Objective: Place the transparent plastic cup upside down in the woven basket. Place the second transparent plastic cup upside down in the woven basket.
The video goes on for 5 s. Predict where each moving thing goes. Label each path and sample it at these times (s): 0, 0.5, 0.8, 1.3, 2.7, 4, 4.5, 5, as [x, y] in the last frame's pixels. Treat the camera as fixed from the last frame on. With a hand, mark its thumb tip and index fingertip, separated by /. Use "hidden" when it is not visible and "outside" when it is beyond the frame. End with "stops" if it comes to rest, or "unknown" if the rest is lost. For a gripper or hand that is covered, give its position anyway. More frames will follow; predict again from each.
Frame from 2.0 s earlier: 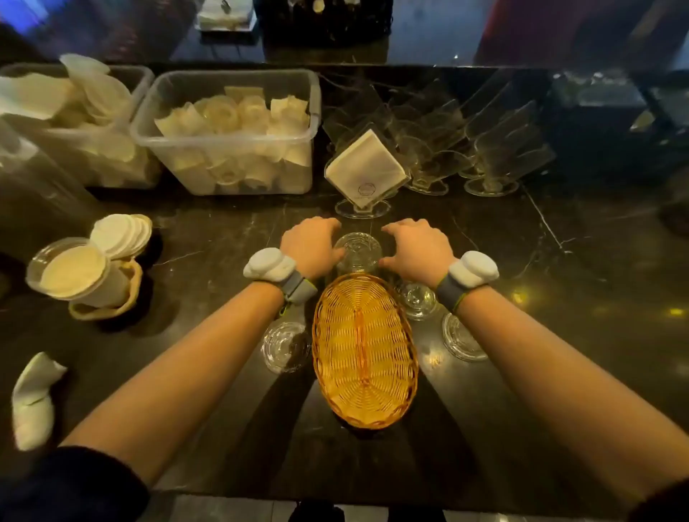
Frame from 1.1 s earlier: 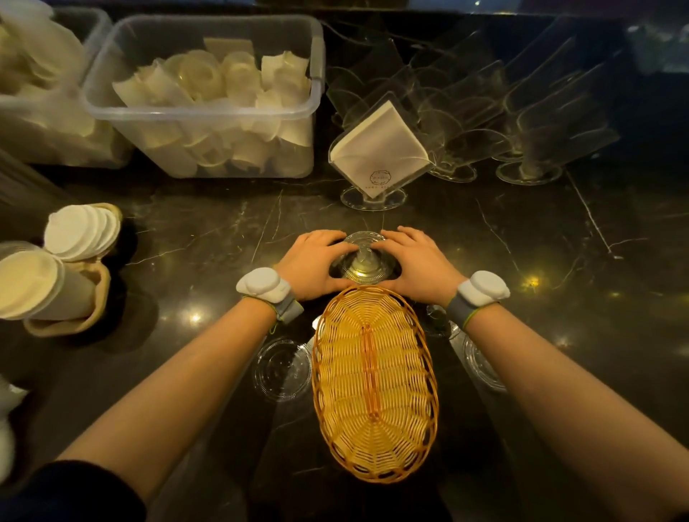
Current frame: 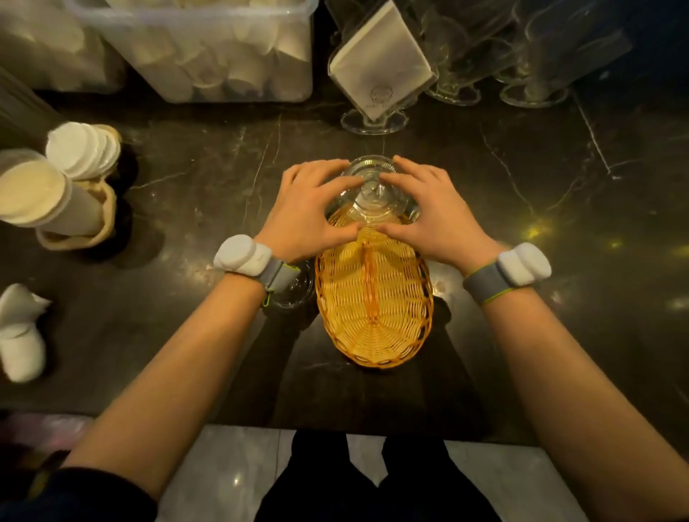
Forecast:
clear plastic dome cup: [372, 190] [370, 257] [367, 275] [367, 283] [371, 274] stops
clear plastic dome cup: [291, 286] [291, 286] [291, 286] [291, 286] [283, 287] [327, 249] [370, 267] [369, 281]
left hand: [361, 224]/[360, 178] [363, 290]/[356, 244] [361, 306]/[355, 260] [363, 311]/[358, 264] [291, 314]/[269, 264] [326, 284]/[314, 233] [369, 297]/[361, 247] [368, 310]/[360, 262]
right hand: [379, 225]/[381, 170] [377, 293]/[379, 236] [376, 308]/[377, 251] [371, 312]/[377, 259] [287, 308]/[285, 252] [328, 285]/[334, 227] [370, 300]/[380, 245] [371, 312]/[377, 258]

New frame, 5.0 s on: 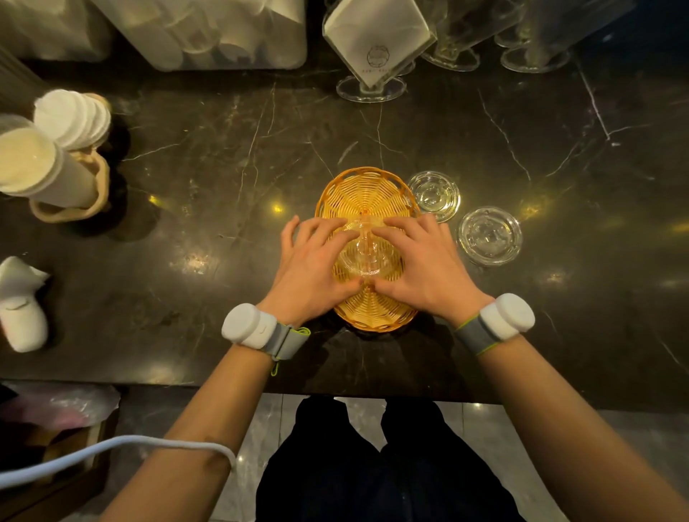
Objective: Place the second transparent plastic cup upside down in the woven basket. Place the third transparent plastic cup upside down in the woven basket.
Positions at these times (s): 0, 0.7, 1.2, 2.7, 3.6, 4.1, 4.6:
clear plastic dome cup: [433, 196] [433, 196] [433, 196] [439, 187] [427, 161] [373, 212] [367, 243]
left hand: [366, 278]/[357, 232] [365, 276]/[355, 230] [368, 270]/[357, 221] [430, 204]/[441, 162] [405, 195]/[414, 148] [360, 243]/[361, 195] [357, 272]/[355, 227]
right hand: [370, 280]/[375, 228] [369, 277]/[376, 226] [372, 272]/[382, 217] [435, 213]/[459, 166] [424, 198]/[440, 151] [383, 246]/[389, 190] [375, 275]/[381, 222]

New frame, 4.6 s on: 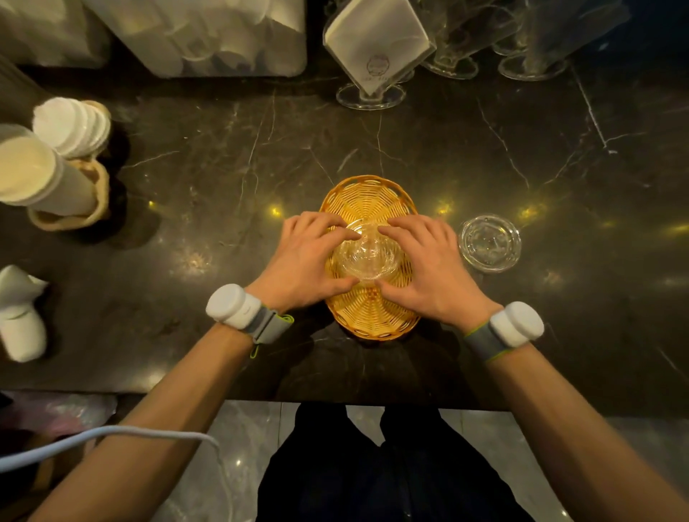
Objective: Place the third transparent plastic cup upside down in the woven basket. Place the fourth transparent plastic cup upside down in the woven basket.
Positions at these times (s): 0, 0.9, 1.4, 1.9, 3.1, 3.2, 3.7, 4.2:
clear plastic dome cup: [490, 243] [490, 243] [490, 243] [496, 242] [461, 228] [455, 228] [384, 242] [372, 255]
left hand: [358, 280]/[356, 236] [374, 259]/[368, 224] [451, 246]/[450, 210] [471, 262]/[477, 201] [437, 257]/[439, 207] [429, 258]/[431, 209] [375, 270]/[369, 218] [362, 284]/[357, 234]
right hand: [377, 283]/[382, 230] [389, 272]/[403, 223] [462, 257]/[486, 211] [493, 268]/[528, 218] [458, 263]/[474, 206] [449, 264]/[466, 206] [392, 273]/[400, 211] [378, 286]/[383, 230]

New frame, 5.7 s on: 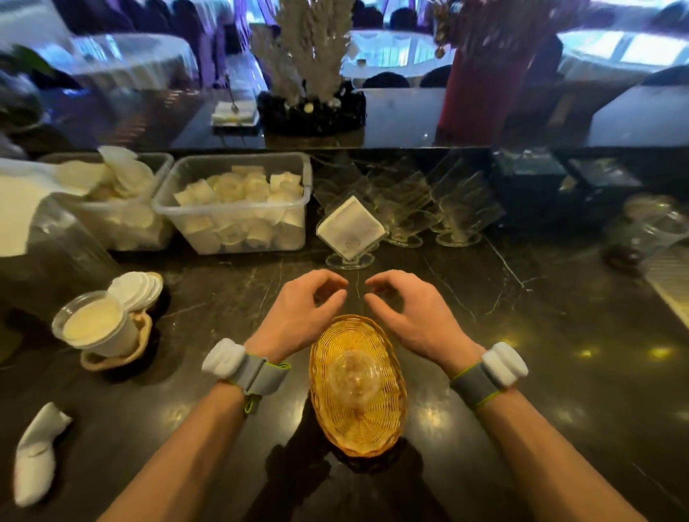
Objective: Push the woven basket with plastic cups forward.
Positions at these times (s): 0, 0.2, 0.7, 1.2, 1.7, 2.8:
clear plastic dome cup: [354, 378] [354, 378] [354, 378] [364, 365] [377, 321] [380, 306]
oval woven basket: [357, 385] [357, 385] [357, 389] [367, 370] [377, 322] [379, 306]
left hand: [345, 294]/[350, 283] [341, 326]/[342, 308] [326, 339]/[333, 318] [323, 325]/[330, 318] [323, 310]/[327, 302] [332, 313]/[322, 315]
right hand: [368, 299]/[367, 286] [372, 340]/[388, 336] [397, 391]/[405, 381] [411, 359]/[415, 357] [423, 323]/[427, 306] [424, 312]/[440, 295]

